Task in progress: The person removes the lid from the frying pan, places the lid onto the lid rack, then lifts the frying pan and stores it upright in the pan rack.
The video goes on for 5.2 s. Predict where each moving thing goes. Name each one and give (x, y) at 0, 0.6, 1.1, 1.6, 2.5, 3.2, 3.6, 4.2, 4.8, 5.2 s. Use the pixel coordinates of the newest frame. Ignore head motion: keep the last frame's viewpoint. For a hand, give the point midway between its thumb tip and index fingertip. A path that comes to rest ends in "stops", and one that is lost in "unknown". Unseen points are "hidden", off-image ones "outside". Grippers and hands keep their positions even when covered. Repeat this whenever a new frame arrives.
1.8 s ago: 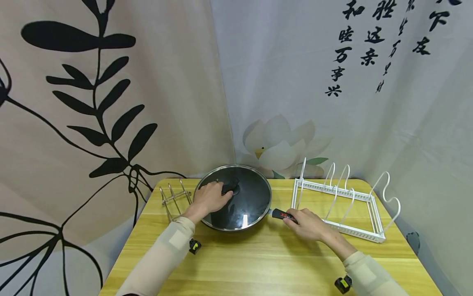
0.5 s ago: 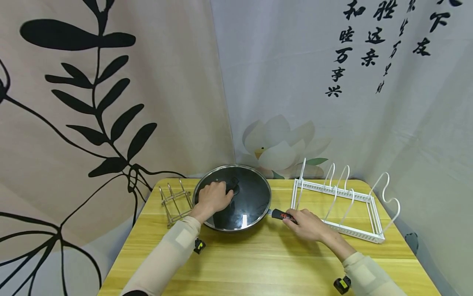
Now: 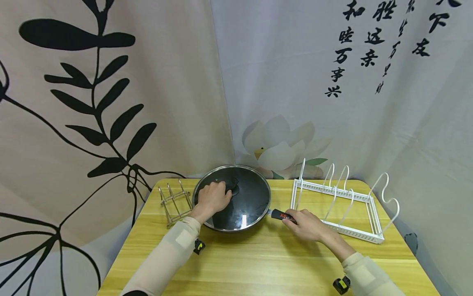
left hand: (222, 191) (223, 191) (223, 191) (223, 190) (223, 186) (221, 183) (220, 181) stops

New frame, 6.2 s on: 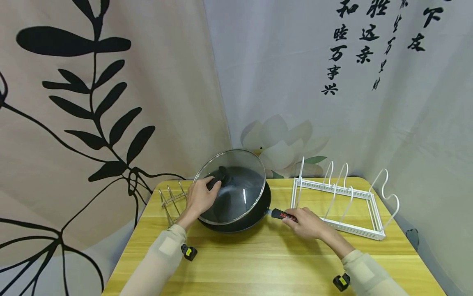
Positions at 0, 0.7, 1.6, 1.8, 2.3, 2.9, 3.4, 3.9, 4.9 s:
glass pan lid with black handle: (229, 186) (227, 184) (228, 181) (228, 181) (228, 181) (227, 181) (226, 181) (224, 179) (223, 176)
left hand: (214, 179) (212, 179) (209, 176) (209, 176) (209, 176) (206, 177) (204, 177) (202, 176) (201, 175)

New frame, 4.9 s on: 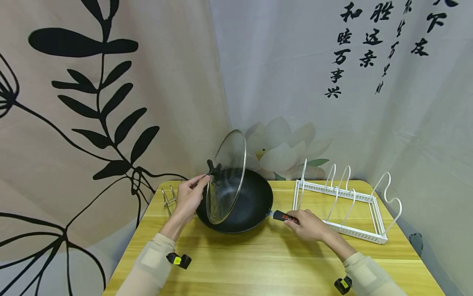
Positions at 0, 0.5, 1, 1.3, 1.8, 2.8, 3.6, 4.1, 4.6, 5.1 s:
glass pan lid with black handle: (226, 177) (226, 176) (226, 175) (225, 175) (223, 174) (216, 173) (214, 173) (211, 172) (207, 171) (200, 169)
left hand: (204, 175) (204, 175) (203, 174) (202, 173) (201, 174) (195, 176) (193, 175) (192, 175) (187, 174) (181, 174)

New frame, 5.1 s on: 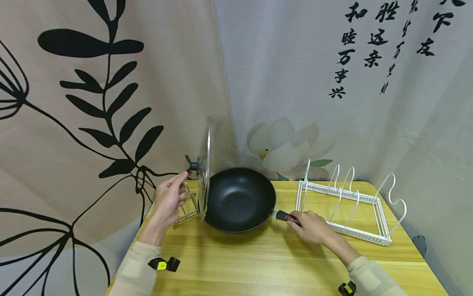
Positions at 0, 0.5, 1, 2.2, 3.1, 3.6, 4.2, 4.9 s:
glass pan lid with black handle: (204, 169) (195, 168) (186, 167) (177, 170) (172, 171) (169, 170) (167, 171) (165, 172)
left hand: (185, 173) (176, 175) (169, 173) (160, 177) (155, 178) (152, 178) (150, 180) (148, 181)
right hand: (284, 222) (284, 223) (283, 221) (279, 218) (268, 216) (261, 212) (254, 208) (245, 205)

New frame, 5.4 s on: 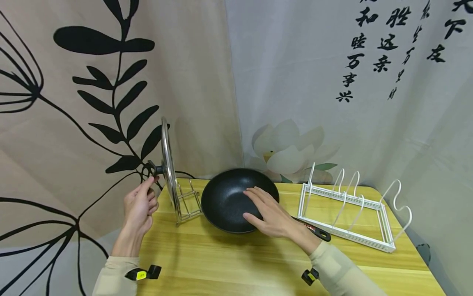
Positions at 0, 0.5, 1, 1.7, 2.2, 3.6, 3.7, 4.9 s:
right hand: (240, 203) (233, 201) (222, 199) (209, 198) (201, 197) (191, 193) (191, 192) (189, 189)

